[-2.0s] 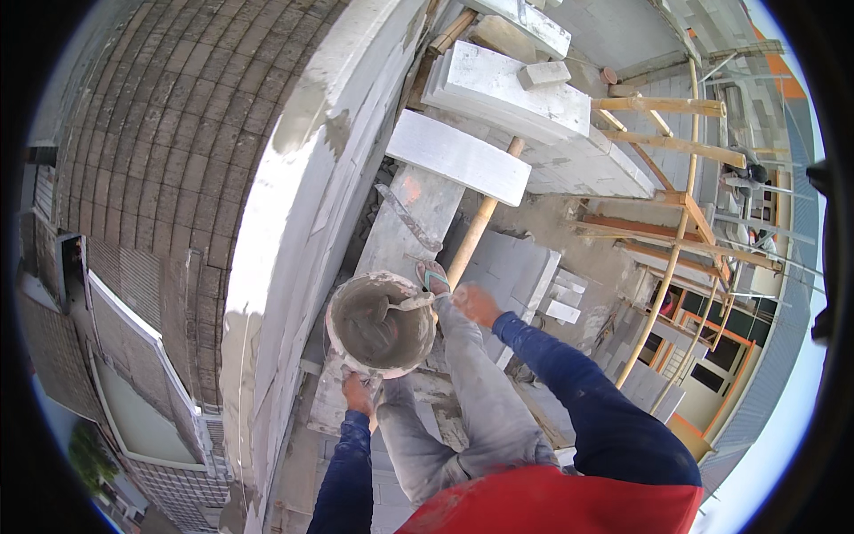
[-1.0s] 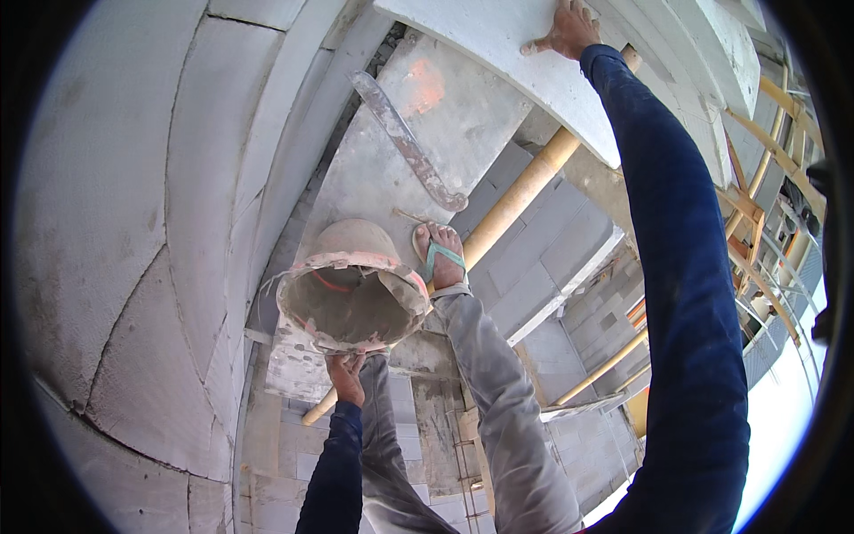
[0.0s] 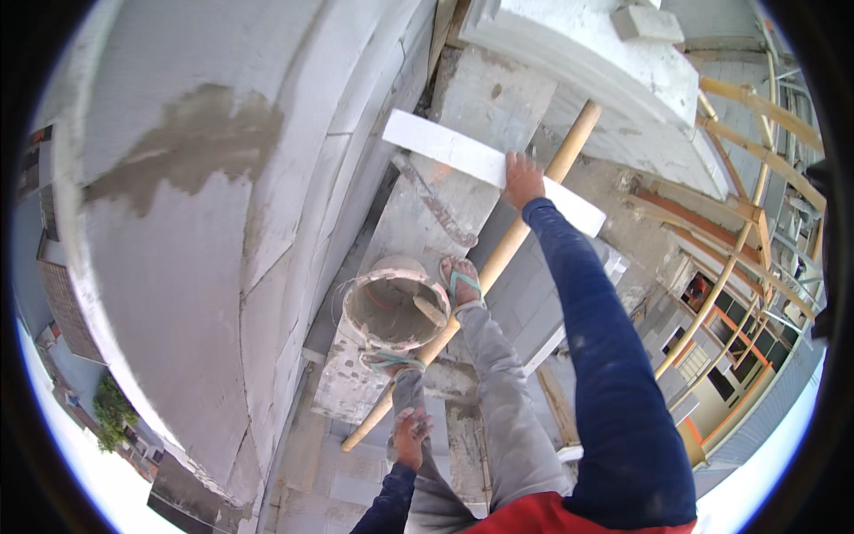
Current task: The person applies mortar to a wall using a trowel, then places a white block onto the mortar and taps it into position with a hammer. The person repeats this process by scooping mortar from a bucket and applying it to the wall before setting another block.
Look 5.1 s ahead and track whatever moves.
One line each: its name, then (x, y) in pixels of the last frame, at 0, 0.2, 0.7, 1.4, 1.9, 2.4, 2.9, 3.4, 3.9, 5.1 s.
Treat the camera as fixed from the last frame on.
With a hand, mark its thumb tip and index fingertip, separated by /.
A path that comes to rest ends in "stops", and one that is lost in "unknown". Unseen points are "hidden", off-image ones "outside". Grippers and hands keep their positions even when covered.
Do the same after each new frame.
long white concrete block: (487, 167) (503, 191) (499, 433) (224, 525) (180, 417) (205, 388) (216, 378) (229, 377) (221, 371) (109, 326)
left hand: (409, 422)/(410, 413) (392, 434)/(394, 427) (407, 490)/(368, 474) unknown
right hand: (507, 190)/(511, 155) (510, 212)/(518, 179) (569, 409)/(583, 378) unknown

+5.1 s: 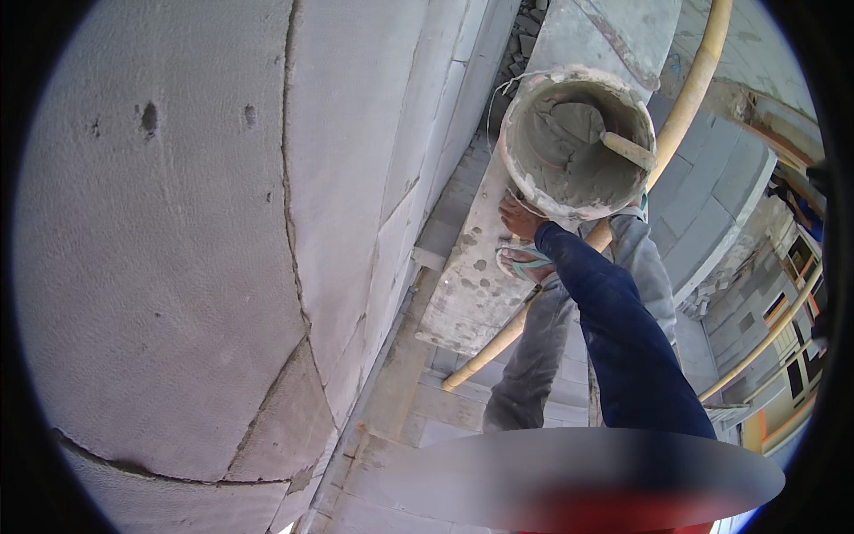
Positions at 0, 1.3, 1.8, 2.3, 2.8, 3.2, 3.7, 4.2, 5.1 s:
long white concrete block: (140, 227) (280, 213) (294, 205) (296, 169) (295, 166) (294, 187) (294, 184) (296, 173) (299, 145)
left hand: (266, 530)/(229, 516) (279, 495)/(238, 487) (277, 496)/(237, 487) (278, 489)/(237, 479) (278, 487)/(237, 477) (277, 490)/(238, 482) stops

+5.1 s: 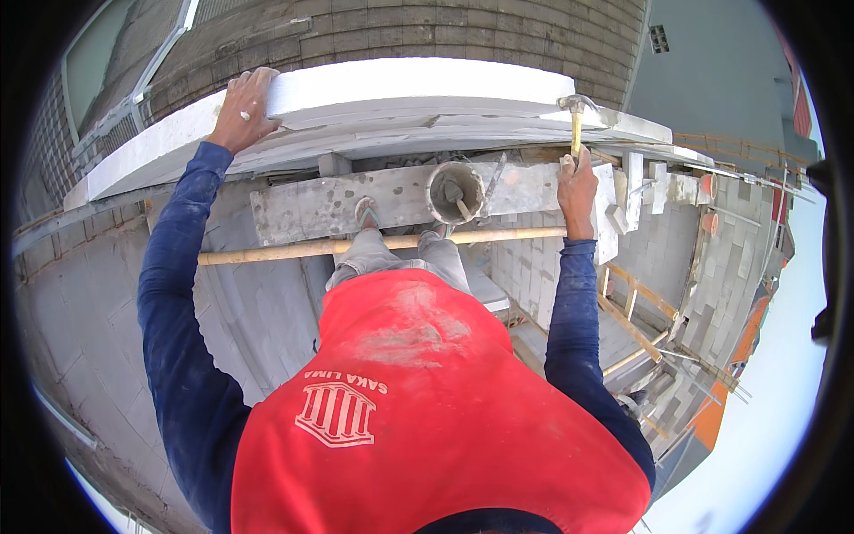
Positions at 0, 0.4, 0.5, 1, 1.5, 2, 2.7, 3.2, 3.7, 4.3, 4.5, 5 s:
long white concrete block: (424, 88) (426, 87) (427, 86) (426, 87) (434, 86) (442, 82) (455, 71) (451, 70) (440, 80) (414, 90) (417, 85) (411, 10)
yellow-handled claw hammer: (576, 128) (574, 125) (577, 122) (578, 119) (525, 146) (348, 166) (343, 94) (342, 99) (347, 110) (453, 224) (473, 233) (477, 217)
left hand: (275, 121)/(275, 75) (275, 119)/(275, 75) (276, 119)/(275, 75) (275, 119)/(275, 74) (276, 119)/(277, 71) (278, 120)/(279, 69) (285, 114)/(285, 68) (284, 116)/(284, 68) (275, 120)/(278, 75) (281, 121)/(282, 69) (307, 114)/(307, 65) (428, 226)/(417, 220)
right hand: (569, 158)/(579, 146) (568, 153)/(578, 144) (573, 151)/(582, 141) (571, 148)/(580, 145) (523, 181)/(524, 171) (388, 181)/(387, 165) (374, 122)/(376, 106) (375, 124)/(380, 112) (377, 138)/(383, 129) (451, 239)/(457, 241) (460, 247)/(466, 254) (436, 246)/(442, 243)

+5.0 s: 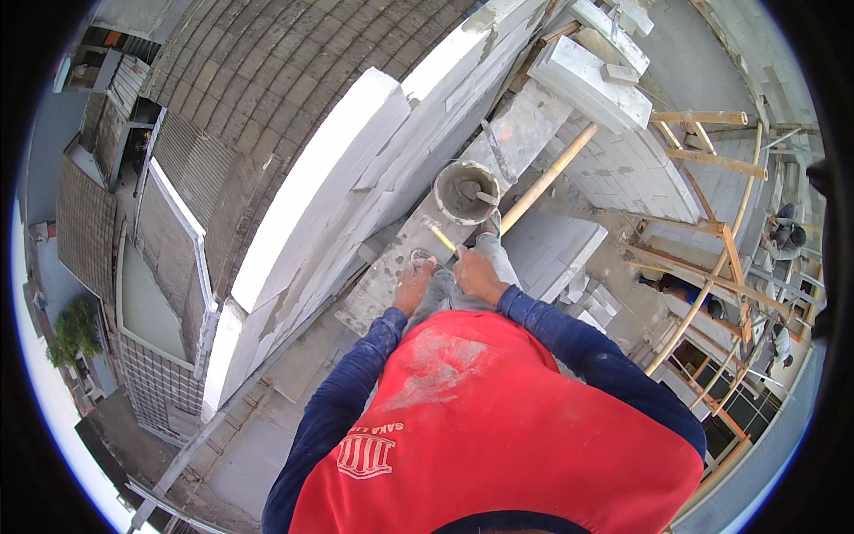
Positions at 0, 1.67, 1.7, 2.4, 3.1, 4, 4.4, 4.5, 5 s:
mortar bucket: (466, 192) (463, 202) (462, 203) (466, 216) (432, 234) (381, 340) (373, 330) (366, 327) (350, 318)
yellow-handled claw hammer: (442, 238) (507, 163) stops
wooden-handled trowel: (478, 194) (478, 194) (478, 194) (468, 219) (461, 163) (389, 161) (348, 210) (336, 226) (318, 255)
left hand: (431, 264)/(424, 263) (432, 207)/(426, 214) (433, 208)/(428, 214) (459, 228)/(444, 229) (418, 266)/(417, 264) (381, 356)/(386, 352) (382, 346)/(383, 346) (373, 347)/(378, 343) (352, 345)/(357, 339)
right hand: (457, 269)/(462, 260) (513, 183)/(516, 184) (514, 186)/(517, 187) (484, 220)/(484, 217) (489, 180)/(486, 163) (423, 148)/(411, 140) (390, 200)/(374, 190) (380, 217)/(363, 206) (357, 247)/(343, 236)

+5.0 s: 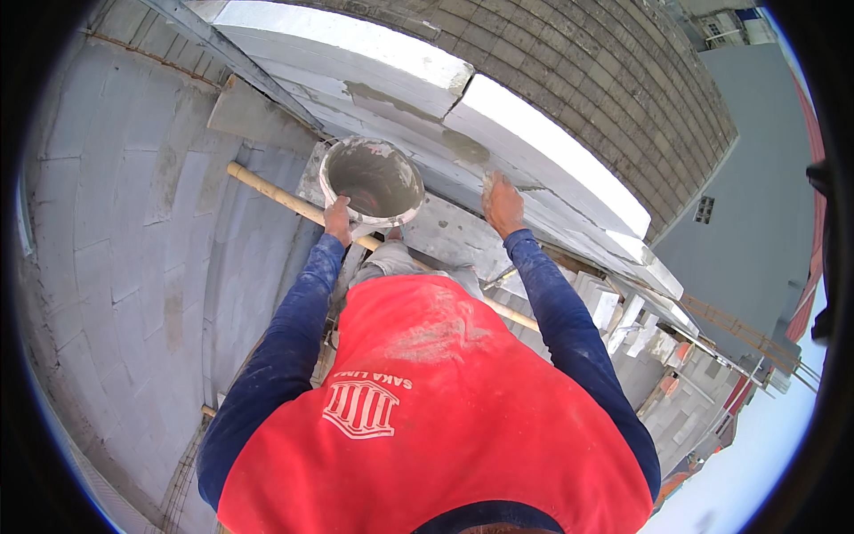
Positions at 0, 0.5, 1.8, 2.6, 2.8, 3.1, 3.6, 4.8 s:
mortar bucket: (371, 183) (360, 189) (385, 173) (477, 238) (517, 264) (570, 312) (585, 345) (589, 365)
wooden-handled trowel: (476, 156) (470, 151) (467, 191) (510, 313) (523, 347) (532, 363) (545, 333) (548, 305)
left hand: (347, 197)/(349, 197) (341, 201)/(343, 204) (340, 190)/(342, 190) (458, 213)/(455, 203) (502, 244)/(505, 232) (577, 284)/(575, 274) (598, 320)/(599, 307) (602, 341)/(612, 334)
right hand: (485, 194)/(494, 178) (479, 187)/(487, 170) (477, 223)/(476, 228) (504, 350)/(512, 343) (505, 377)/(513, 374) (520, 390)/(527, 389) (535, 368)/(539, 368) (543, 343)/(553, 336)

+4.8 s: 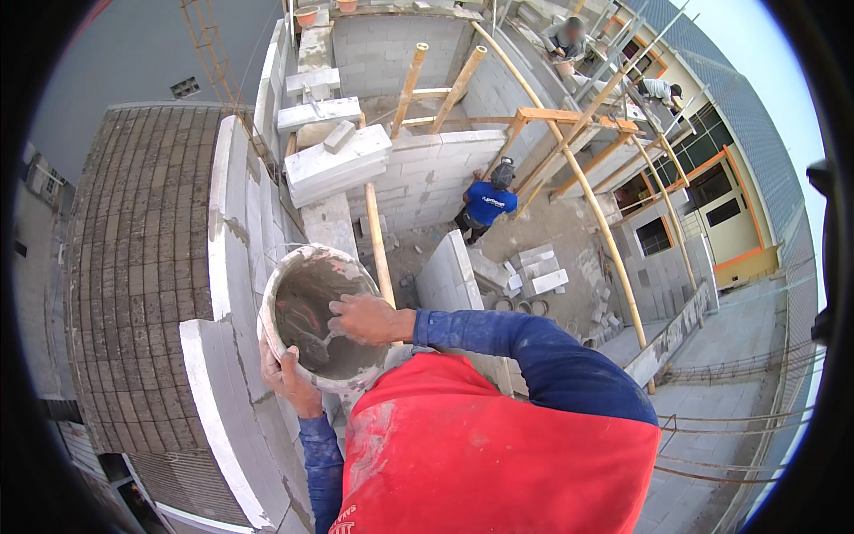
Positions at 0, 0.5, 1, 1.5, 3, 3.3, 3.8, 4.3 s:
mortar bucket: (324, 318) (327, 319) (319, 317) (318, 325) (349, 472) (374, 484) (373, 482) (366, 480)
wooden-handled trowel: (320, 343) (318, 330) (325, 339) (321, 357) (263, 465) (267, 476) (266, 478) (262, 484)
left hand: (290, 353)/(279, 326) (289, 354)/(277, 327) (284, 357)/(271, 330) (283, 364)/(268, 337) (372, 495)/(363, 501) (397, 501)/(391, 505) (398, 499)/(392, 501) (390, 496)/(388, 496)
right hand: (351, 334)/(338, 328) (349, 316)/(341, 309) (352, 325)/(345, 321) (349, 341)/(340, 336) (292, 453)/(286, 450) (276, 468)/(287, 472) (270, 473)/(282, 473) (260, 476)/(272, 481)

